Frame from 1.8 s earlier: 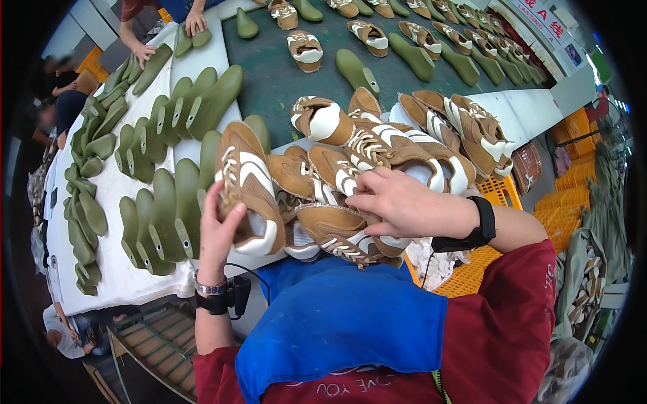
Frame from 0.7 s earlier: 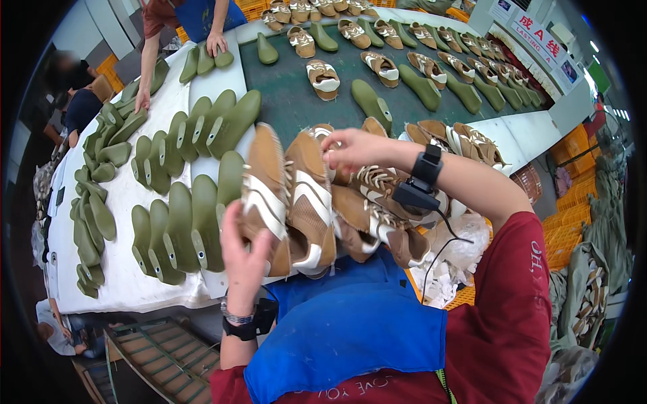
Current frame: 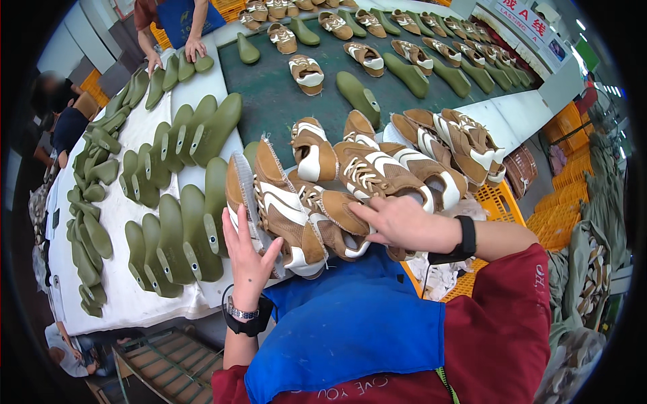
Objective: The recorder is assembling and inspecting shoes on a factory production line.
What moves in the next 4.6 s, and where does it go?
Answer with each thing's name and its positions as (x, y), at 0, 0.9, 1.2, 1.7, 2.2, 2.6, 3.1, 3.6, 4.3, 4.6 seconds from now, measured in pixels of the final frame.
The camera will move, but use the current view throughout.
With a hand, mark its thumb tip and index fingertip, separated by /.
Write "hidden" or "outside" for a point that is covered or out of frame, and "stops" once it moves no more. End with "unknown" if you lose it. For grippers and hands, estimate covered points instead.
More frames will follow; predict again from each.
brown and white sneaker upper: (246, 207) (239, 197) (239, 194) (241, 193) (245, 188) (248, 187) (248, 190) (244, 190) (247, 212) (245, 203)
brown and white sneaker upper: (332, 215) (334, 234) stops
brown and white sneaker upper: (379, 177) (379, 177) (379, 177) (379, 177) (379, 177) (379, 177) (379, 177) (379, 177) (311, 142) (311, 138)
brown and white sneaker upper: (312, 148) (312, 148) (316, 131) (317, 101) (335, 196) (328, 191) stops
brown and white sneaker upper: (383, 219) (383, 219) (383, 219) (383, 219) (383, 219) (383, 219) (434, 234) (377, 158) (371, 162) (371, 162)
left hand: (281, 241)/(240, 207) (294, 251)/(255, 213) (297, 250)/(263, 214) (289, 248)/(262, 213) (289, 244)/(261, 210) (294, 247)/(263, 209) (275, 237)/(250, 203) (273, 238)/(253, 206) (262, 254)/(228, 229) unknown
right hand: (370, 241)/(355, 206) (312, 148)/(307, 126) (320, 167)/(311, 140) (337, 134)/(332, 116) (372, 243)/(360, 215) (423, 266)/(419, 247) (461, 249)/(458, 237) (402, 187)/(406, 171) (341, 179)/(317, 158) (331, 164)/(320, 144)

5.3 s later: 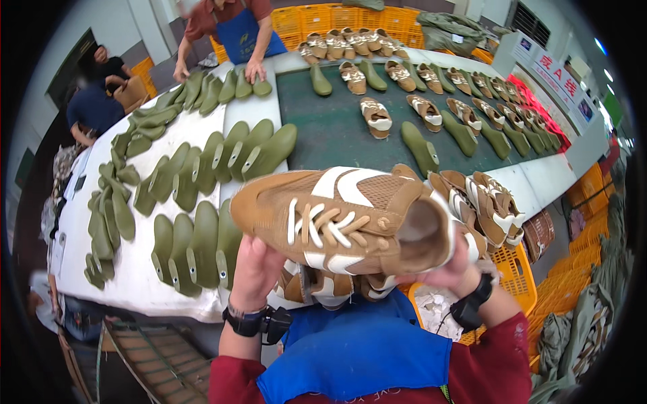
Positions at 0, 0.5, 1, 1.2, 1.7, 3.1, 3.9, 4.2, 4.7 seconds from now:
brown and white sneaker upper: (344, 220) (321, 249) (315, 261) (312, 269) (324, 269) (450, 223) (456, 220) (440, 171) (352, 90)
green plastic shoe last: (270, 153) (270, 153) (270, 153) (270, 153) (270, 153) (270, 153) (372, 141) stops
left hand: (261, 244)/(269, 201) (274, 225)/(276, 204) (260, 219)/(274, 211) (257, 225)/(276, 216) (247, 221)/(273, 209) (262, 168)/(249, 154) (350, 146)/(352, 125) (386, 265)/(430, 224) (297, 157)/(303, 137)
right hand: (452, 217)/(398, 218) (378, 295)/(370, 244) (366, 309)/(349, 245) (359, 323)/(346, 271) (373, 328)/(373, 298) (450, 275)/(451, 253) (443, 284)/(452, 263) (405, 263)/(419, 256) (448, 250)/(451, 229)

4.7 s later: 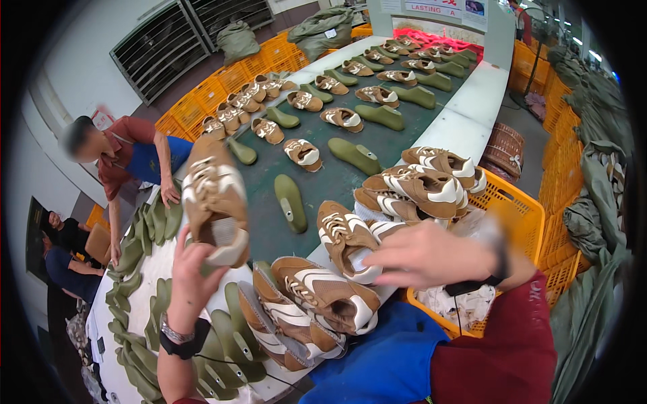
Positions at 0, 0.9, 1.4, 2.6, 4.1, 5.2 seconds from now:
brown and white sneaker upper: (215, 202) (259, 206) (250, 202) (235, 228) stops
brown and white sneaker upper: (326, 293) (326, 293) (326, 293) (328, 283) (327, 282) (308, 329)
green plastic shoe last: (290, 202) (290, 199) (292, 198) (270, 221) stops
left hand: (222, 270)/(213, 255) (276, 229)/(269, 222) (261, 226)/(249, 204) (251, 364)/(230, 344) (235, 309)/(219, 281) (220, 365)/(229, 347)
right hand: (380, 281)/(369, 263) (297, 225)/(294, 211) (316, 208)/(303, 207) (365, 322)/(346, 312) (361, 321)/(357, 308) (343, 280)/(341, 302)

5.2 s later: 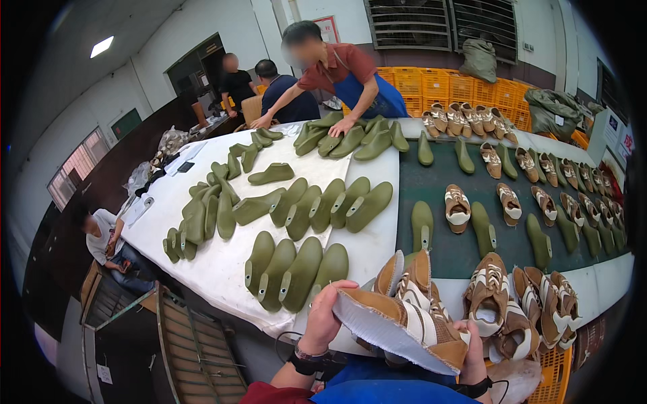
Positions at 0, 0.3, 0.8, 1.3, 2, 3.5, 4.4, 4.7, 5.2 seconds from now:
brown and white sneaker upper: (404, 328) (404, 327) (408, 320) (418, 320) (423, 316) (422, 319) (444, 299) stops
left hand: (332, 290)/(354, 285) (337, 290)/(350, 285) (343, 279)/(363, 268) (357, 288)/(365, 269) (348, 274)/(352, 275) (348, 267)/(353, 273) (365, 277)/(380, 277) (384, 294)/(390, 298) (383, 292)/(388, 297)
right hand: (471, 319)/(451, 333) (467, 319)/(448, 330) (471, 315)/(449, 316) (478, 314)/(453, 312) (485, 315)/(463, 312) (486, 319)/(464, 314) (478, 332)/(468, 317) (482, 329)/(469, 317) (484, 328)/(469, 316)

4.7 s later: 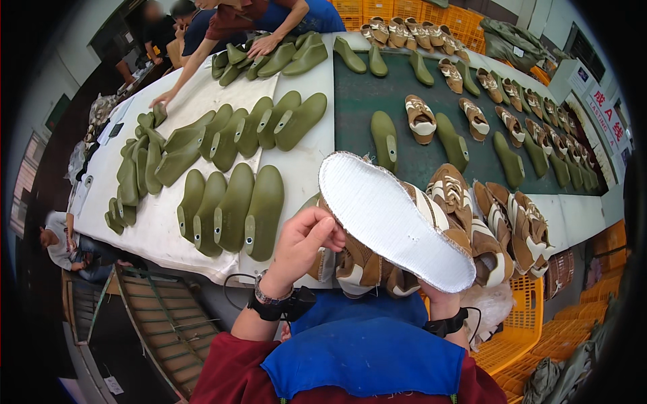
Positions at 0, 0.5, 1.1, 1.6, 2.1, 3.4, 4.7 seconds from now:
brown and white sneaker upper: (398, 220) (396, 219) (394, 219) (392, 220) (389, 220) (391, 203) (341, 255)
left hand: (325, 220)/(335, 223) (324, 218)/(332, 222) (316, 211)/(323, 217) (314, 209)/(322, 215) (303, 202)/(310, 205) (314, 203)/(279, 152) (346, 235)/(331, 168)
right hand: (449, 251)/(432, 238) (451, 250)/(433, 237) (438, 254)/(425, 238) (448, 249)/(431, 237) (444, 250)/(426, 238) (442, 240)/(430, 234) (356, 252)/(359, 246)

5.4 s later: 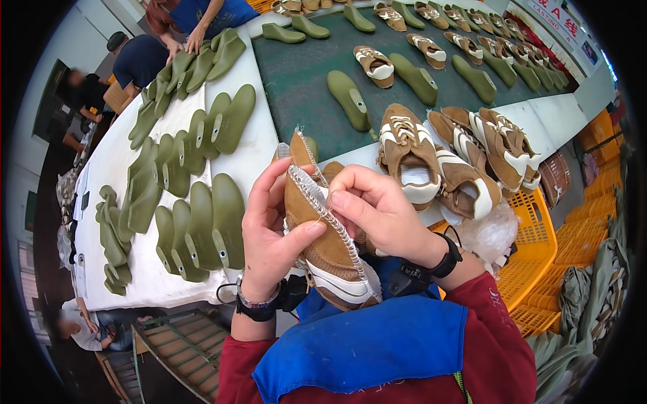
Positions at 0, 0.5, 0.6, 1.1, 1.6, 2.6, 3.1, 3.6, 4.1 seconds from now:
brown and white sneaker upper: (329, 237) (329, 237) (329, 236) (326, 235) (327, 235) (298, 232) (300, 198) (308, 190) (311, 190)
left hand: (325, 226)/(286, 158) (321, 224)/(283, 159) (319, 223)/(281, 160) (315, 220)/(274, 161) (311, 217)/(272, 161) (240, 208)/(227, 170) (257, 205)/(238, 187) (251, 200)/(243, 186) (268, 199)/(260, 199)
right hand: (334, 197)/(331, 206) (338, 190)/(337, 203) (338, 189)/(338, 202) (334, 187)/(324, 204) (343, 188)/(337, 200) (332, 240)/(314, 215) (343, 228)/(348, 185) (348, 223)/(361, 176) unknown

